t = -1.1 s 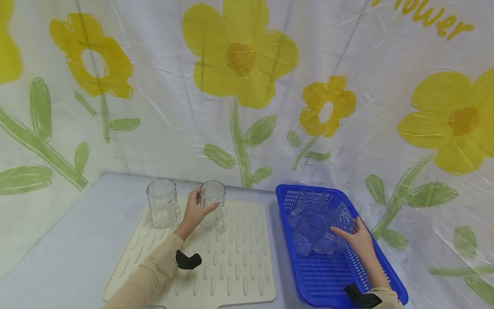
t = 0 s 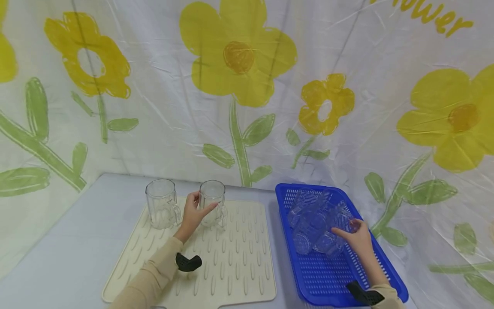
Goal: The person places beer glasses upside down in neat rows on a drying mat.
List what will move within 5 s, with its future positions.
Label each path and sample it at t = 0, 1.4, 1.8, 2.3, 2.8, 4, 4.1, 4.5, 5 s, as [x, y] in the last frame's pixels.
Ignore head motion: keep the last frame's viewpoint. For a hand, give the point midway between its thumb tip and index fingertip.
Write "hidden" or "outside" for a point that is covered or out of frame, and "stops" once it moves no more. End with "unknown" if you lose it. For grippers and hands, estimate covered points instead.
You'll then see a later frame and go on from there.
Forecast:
clear glass beer mug: [337, 235] [347, 238] [355, 234] [354, 234] [334, 236] [270, 258] [267, 258] [264, 258] [263, 258]
left hand: [206, 199] [205, 203] [205, 204] [205, 206] [206, 206] [203, 213] [202, 213] [200, 220] [241, 268]
right hand: [342, 224] [355, 224] [363, 221] [364, 221] [347, 225] [273, 243] [270, 244] stops

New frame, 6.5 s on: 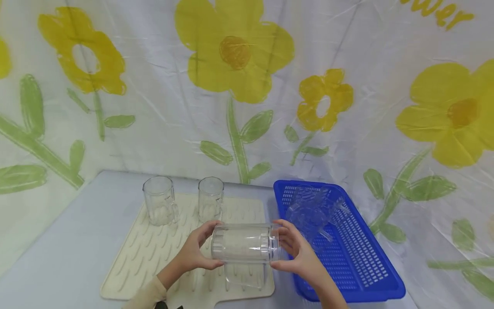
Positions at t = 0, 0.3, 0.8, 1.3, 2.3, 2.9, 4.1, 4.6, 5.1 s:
clear glass beer mug: [245, 243] [250, 242] [245, 245] [248, 248] [248, 249] [251, 244] [248, 209] [249, 206] [251, 206]
left hand: [221, 243] [222, 236] [231, 232] [243, 238] [249, 238] [251, 232] [249, 198] stops
right hand: [269, 239] [271, 244] [260, 255] [247, 262] [243, 258] [250, 257] [261, 264] [256, 268] [247, 290]

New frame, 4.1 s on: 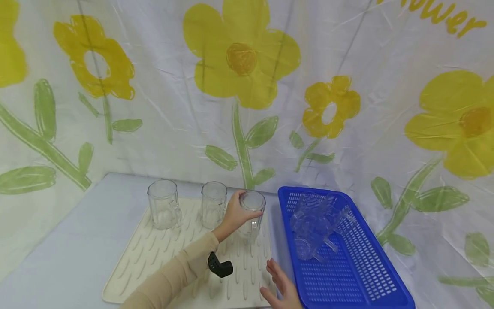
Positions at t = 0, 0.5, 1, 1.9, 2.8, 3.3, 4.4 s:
left hand: [252, 203] [252, 198] [252, 200] [250, 201] [257, 227] unknown
right hand: [263, 272] [258, 276] [248, 298] [288, 250] [323, 229] [319, 238] [319, 232]

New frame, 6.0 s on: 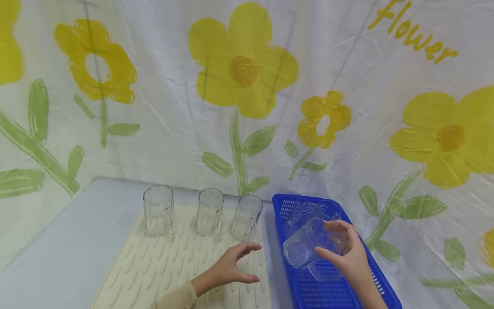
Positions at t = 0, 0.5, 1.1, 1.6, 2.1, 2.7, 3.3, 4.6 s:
clear glass beer mug: [312, 244] [281, 257] [269, 261] [262, 264] [246, 263] [245, 264] [239, 271] [180, 252]
left hand: [256, 262] [256, 265] [256, 272] [245, 272] [219, 257] [230, 243] [241, 257] [178, 238]
right hand: [321, 234] [290, 245] [280, 245] [279, 251] [269, 261] [254, 277] [231, 280] [234, 281]

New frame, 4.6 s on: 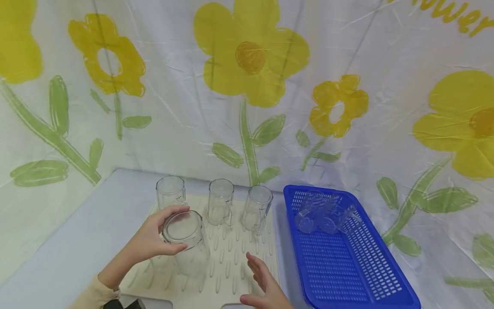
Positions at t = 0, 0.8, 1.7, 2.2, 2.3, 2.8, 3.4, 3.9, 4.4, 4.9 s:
clear glass beer mug: [188, 241] [155, 243] stops
left hand: [186, 227] [153, 230] [153, 232] stops
right hand: [241, 271] [244, 270] [246, 267] [317, 205] [329, 194] [333, 180] [319, 198] [317, 200] stops

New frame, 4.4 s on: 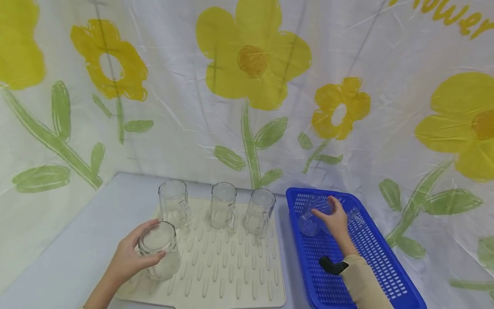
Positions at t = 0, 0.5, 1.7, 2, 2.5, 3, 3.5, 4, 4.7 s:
clear glass beer mug: [316, 216] [316, 216] [319, 209] [321, 208] [303, 215] [277, 240] [273, 245] [274, 247] [257, 255]
left hand: [158, 237] [159, 237] [158, 237] [158, 237] [160, 237] [159, 237] [158, 237] [158, 236] [246, 273]
right hand: [318, 203] [318, 203] [328, 196] [329, 194] [310, 203] [282, 226] [276, 232] [276, 234] [264, 233]

